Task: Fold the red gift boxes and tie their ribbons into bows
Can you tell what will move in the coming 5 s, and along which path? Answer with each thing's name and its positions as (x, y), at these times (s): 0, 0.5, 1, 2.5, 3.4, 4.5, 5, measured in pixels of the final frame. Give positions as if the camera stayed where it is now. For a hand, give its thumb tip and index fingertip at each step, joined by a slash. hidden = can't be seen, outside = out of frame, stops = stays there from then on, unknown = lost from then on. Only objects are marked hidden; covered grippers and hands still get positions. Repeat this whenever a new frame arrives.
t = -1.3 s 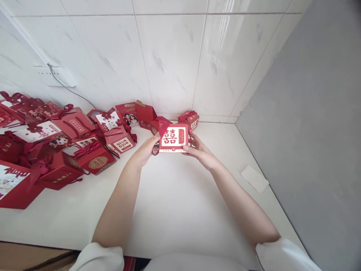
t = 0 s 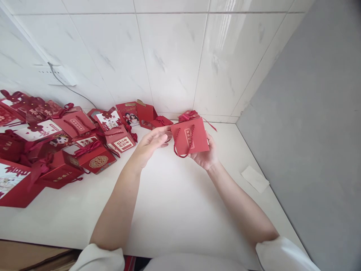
red gift box with ribbon bow: (190, 136) (187, 142) (187, 142) (178, 137) (178, 137) (181, 138) (185, 132)
left hand: (167, 136)/(172, 127) (170, 139)/(171, 130) (170, 139)/(171, 131) (173, 139)/(175, 136) (169, 134)/(171, 138) (169, 136)/(169, 129) (178, 144)/(173, 128)
right hand: (205, 131)/(190, 131) (202, 132)/(187, 132) (201, 132)/(187, 132) (189, 139)/(190, 125) (189, 138)/(189, 128) (198, 131)/(181, 142) (191, 136)/(194, 127)

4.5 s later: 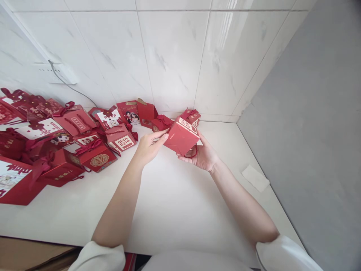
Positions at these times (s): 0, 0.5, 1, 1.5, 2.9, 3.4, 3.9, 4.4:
red gift box with ribbon bow: (182, 137) (186, 130) (181, 128) (178, 131) (173, 131) (171, 134) (182, 147) (171, 172)
left hand: (170, 134)/(170, 128) (179, 143)/(174, 127) (169, 131)/(175, 133) (163, 127)/(176, 136) (160, 126)/(171, 129) (169, 155)/(164, 129) (171, 167)/(176, 142) (159, 151)/(160, 136)
right hand: (199, 130)/(182, 141) (191, 135)/(194, 126) (197, 134)/(196, 119) (197, 135)/(192, 122) (193, 138)/(190, 125) (192, 157)/(195, 121) (192, 164)/(193, 123) (192, 161)/(182, 148)

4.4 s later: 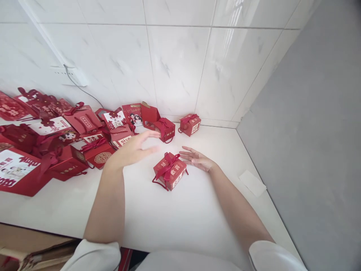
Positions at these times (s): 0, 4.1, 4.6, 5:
red gift box with ribbon bow: (190, 124) (190, 124) (190, 124) (190, 136)
right hand: (190, 163)/(182, 150) (188, 155)/(183, 152) (190, 134)/(194, 130) unknown

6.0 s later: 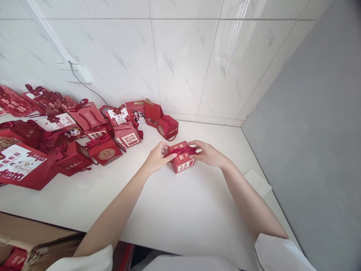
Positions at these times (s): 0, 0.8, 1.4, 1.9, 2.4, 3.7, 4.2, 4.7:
red gift box with ribbon bow: (181, 157) (172, 170) (173, 159) (176, 159) (174, 169) (171, 169) (168, 166) (168, 169)
white tissue: (258, 182) (258, 182) (258, 182) (258, 182) (258, 182) (171, 164) (197, 153) (180, 166)
left hand: (176, 153)/(171, 147) (161, 160)/(158, 172) (164, 177)/(158, 190) (166, 178)/(160, 188) (159, 170)/(158, 151) (163, 170)/(159, 153) (155, 167)/(152, 154) (167, 172)/(156, 154)
right hand: (191, 155)/(186, 146) (186, 171)/(182, 166) (179, 171)/(179, 141) (184, 172)/(187, 136) (199, 160)/(195, 141) (186, 170)/(175, 165) (203, 159)/(197, 152) (184, 168)/(184, 156)

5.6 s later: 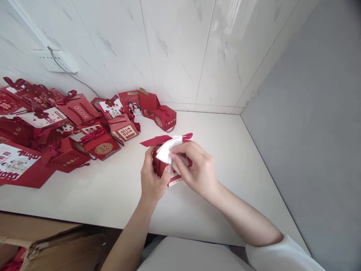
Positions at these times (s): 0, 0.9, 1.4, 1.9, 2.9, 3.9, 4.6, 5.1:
red gift box with ribbon bow: (171, 160) (159, 154) (167, 159) (165, 162) (172, 160) (170, 162) (172, 147) (174, 168)
white tissue: (168, 150) (206, 139) (205, 152) (188, 156) hidden (251, 169) stops
left hand: (171, 164)/(159, 145) (144, 155)/(141, 144) (170, 182)/(145, 153) (169, 187)/(142, 153) (162, 170)/(160, 149) (165, 172)/(162, 178) (170, 175)/(168, 182) (162, 164)/(161, 163)
right hand: (178, 155)/(173, 154) (214, 130)/(202, 139) (214, 157)/(200, 148) (202, 157)/(183, 152) (243, 167)/(240, 167) (174, 180)/(168, 147) (180, 159)/(171, 136) (178, 183)/(168, 153)

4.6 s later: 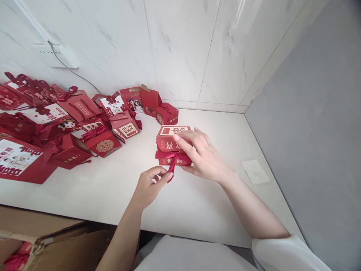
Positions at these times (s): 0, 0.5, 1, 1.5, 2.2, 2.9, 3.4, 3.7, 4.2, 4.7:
red gift box with ribbon bow: (174, 146) (175, 167) (175, 167) (176, 167) (176, 167) (176, 167) (173, 164) stops
left hand: (171, 174)/(170, 181) (163, 163)/(163, 161) (168, 155)/(166, 155) (170, 161)/(169, 157) (162, 158)/(167, 152) (168, 159)/(166, 162) (164, 152)/(159, 165) (162, 151)/(160, 164) (161, 153)/(156, 168) (160, 163)/(161, 158)
right hand: (182, 158)/(174, 135) (179, 183)/(170, 152) (179, 179)/(172, 155) (187, 156)/(196, 164) (185, 158)/(193, 165) (186, 163)/(192, 165) (186, 158)/(192, 163) (186, 159)/(193, 163) (186, 158)/(193, 162) (181, 152)/(187, 153)

